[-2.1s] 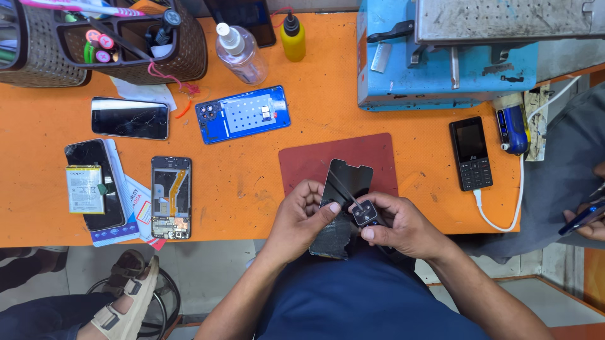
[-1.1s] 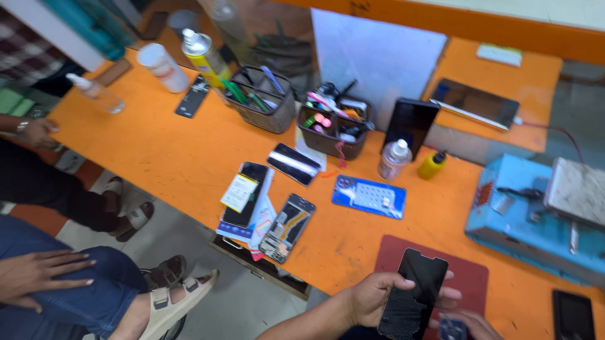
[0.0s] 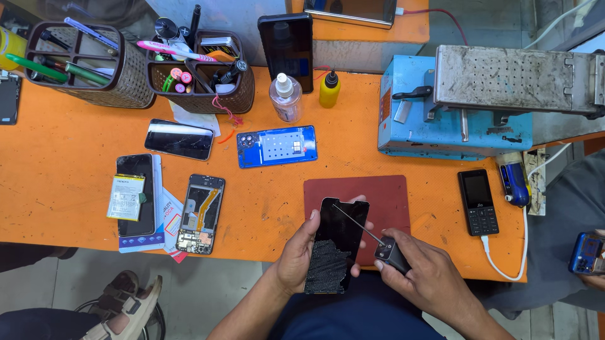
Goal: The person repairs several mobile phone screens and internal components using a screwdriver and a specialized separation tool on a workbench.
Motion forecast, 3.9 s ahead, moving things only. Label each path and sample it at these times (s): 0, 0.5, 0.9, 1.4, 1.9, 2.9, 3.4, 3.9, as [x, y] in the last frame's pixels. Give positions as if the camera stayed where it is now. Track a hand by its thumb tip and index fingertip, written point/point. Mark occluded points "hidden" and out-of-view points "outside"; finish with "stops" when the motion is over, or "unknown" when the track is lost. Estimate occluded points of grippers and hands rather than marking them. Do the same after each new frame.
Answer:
black electric glue remover tool with thin metal rod: [393, 255] [395, 257] [399, 257] [399, 263] [394, 275] [402, 277] [406, 276] [415, 275]
left hand: [313, 208]/[359, 201] [315, 210]/[359, 203] [312, 211]/[358, 203] [313, 211]/[357, 206] [323, 215]/[367, 222] [336, 223]/[354, 218] [340, 224]/[350, 215] [340, 222]/[344, 218]
right hand: [378, 267]/[386, 231] [381, 269]/[385, 232] [384, 270]/[390, 233] [385, 276]/[390, 239] [384, 290]/[387, 254] [393, 294]/[391, 253] [398, 291]/[399, 252] [403, 296]/[405, 249]

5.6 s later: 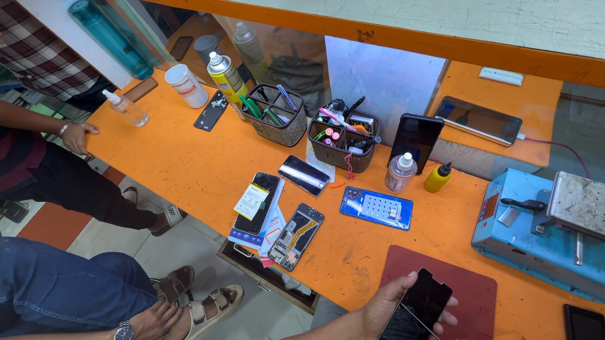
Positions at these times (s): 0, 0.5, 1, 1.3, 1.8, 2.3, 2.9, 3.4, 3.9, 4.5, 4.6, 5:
phone display panel with black front and silver back: [416, 312] [411, 311] [423, 316] [420, 317] [416, 315] [418, 315] [407, 318] [410, 316] [410, 317] [410, 316] [394, 315] [412, 318]
left hand: [409, 274]/[442, 302] [408, 262]/[450, 292] [419, 264]/[468, 294] [412, 265]/[464, 293] [409, 261]/[463, 291] [413, 260]/[467, 292] [412, 267]/[461, 300] [407, 259]/[460, 294] [409, 260]/[463, 295] [414, 261]/[468, 300] [401, 260]/[453, 293] [412, 260]/[465, 300]

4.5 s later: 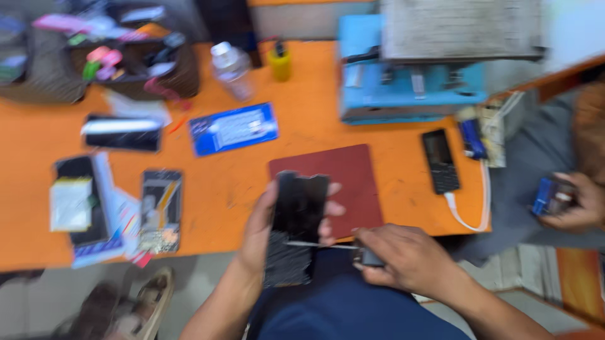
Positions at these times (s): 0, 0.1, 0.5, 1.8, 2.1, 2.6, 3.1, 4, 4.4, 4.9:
phone display panel with black front and silver back: [296, 229] [281, 237] [299, 228] [238, 235] [272, 199] [300, 189] [300, 189] [300, 189] [300, 189] [291, 196]
black electric glue remover tool with thin metal rod: [370, 255] [358, 256] [371, 258] [334, 248] [344, 226] [333, 224] [331, 255] [327, 270] [367, 221] [397, 187]
left hand: [270, 183]/[335, 189] [257, 189]/[322, 190] [271, 180]/[333, 190] [206, 199]/[262, 189] [286, 215]/[260, 173] [295, 196]/[306, 199] [294, 222]/[278, 230] [271, 249]/[276, 270] [162, 239]/[165, 246] [235, 280]/[231, 289]
right hand: [363, 265]/[361, 229] [359, 271]/[353, 234] [361, 275]/[355, 241] [329, 264]/[322, 227] [333, 248]/[331, 214] [341, 241]/[329, 212] [344, 285]/[336, 246] [310, 302]/[318, 256] [345, 237]/[359, 210] [298, 223]/[289, 185]

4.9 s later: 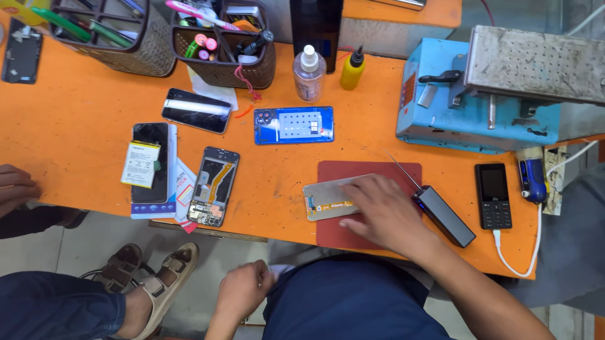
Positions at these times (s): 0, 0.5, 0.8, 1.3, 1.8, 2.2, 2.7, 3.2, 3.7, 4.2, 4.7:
phone display panel with black front and silver back: [340, 197] [338, 195] [351, 193] [353, 201] [340, 214] [356, 202] [381, 184] [414, 160] [516, 42] [534, 43] [534, 43]
black electric glue remover tool with thin metal rod: [442, 215] [442, 215] [442, 215] [442, 215] [442, 215] [442, 215] [442, 215] [442, 215] [442, 215] [442, 215] [422, 199]
blue phone back cover: [294, 126] [298, 122] [309, 120] [340, 151] [511, 186] [503, 194] [509, 192] [504, 182] stops
left hand: [270, 268]/[264, 276] [292, 160]/[282, 112] [301, 145]/[298, 102] [326, 173]/[329, 126] [475, 207]/[503, 154] [473, 205]/[495, 170] [475, 210]/[499, 169] [307, 199]/[301, 173] [326, 233]/[327, 214] [340, 213]/[337, 191] [337, 196]/[332, 179]
right hand: [347, 224]/[345, 185] [333, 220]/[324, 179] [346, 221]/[342, 182] [349, 229]/[346, 181] [341, 232]/[333, 194] [337, 215]/[345, 191] [338, 221]/[339, 193] [426, 187]/[431, 137] [517, 79]/[518, 12] [491, 118]/[524, 70] [424, 208]/[444, 181]

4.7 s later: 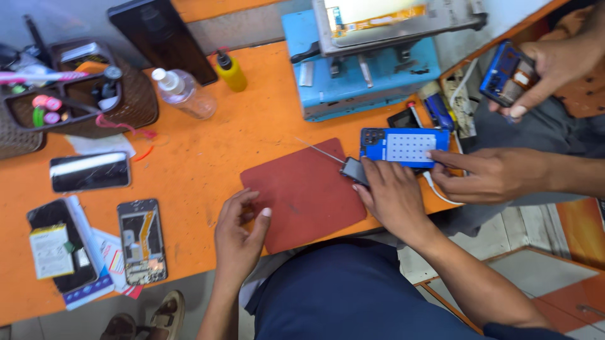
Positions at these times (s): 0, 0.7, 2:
black electric glue remover tool with thin metal rod: [361, 175] [340, 183] [326, 214]
left hand: [267, 212]/[258, 196] [245, 198]/[243, 187] [308, 192]/[310, 198]
right hand: [356, 190]/[365, 159] [339, 194]/[345, 166] [324, 220]/[323, 209]

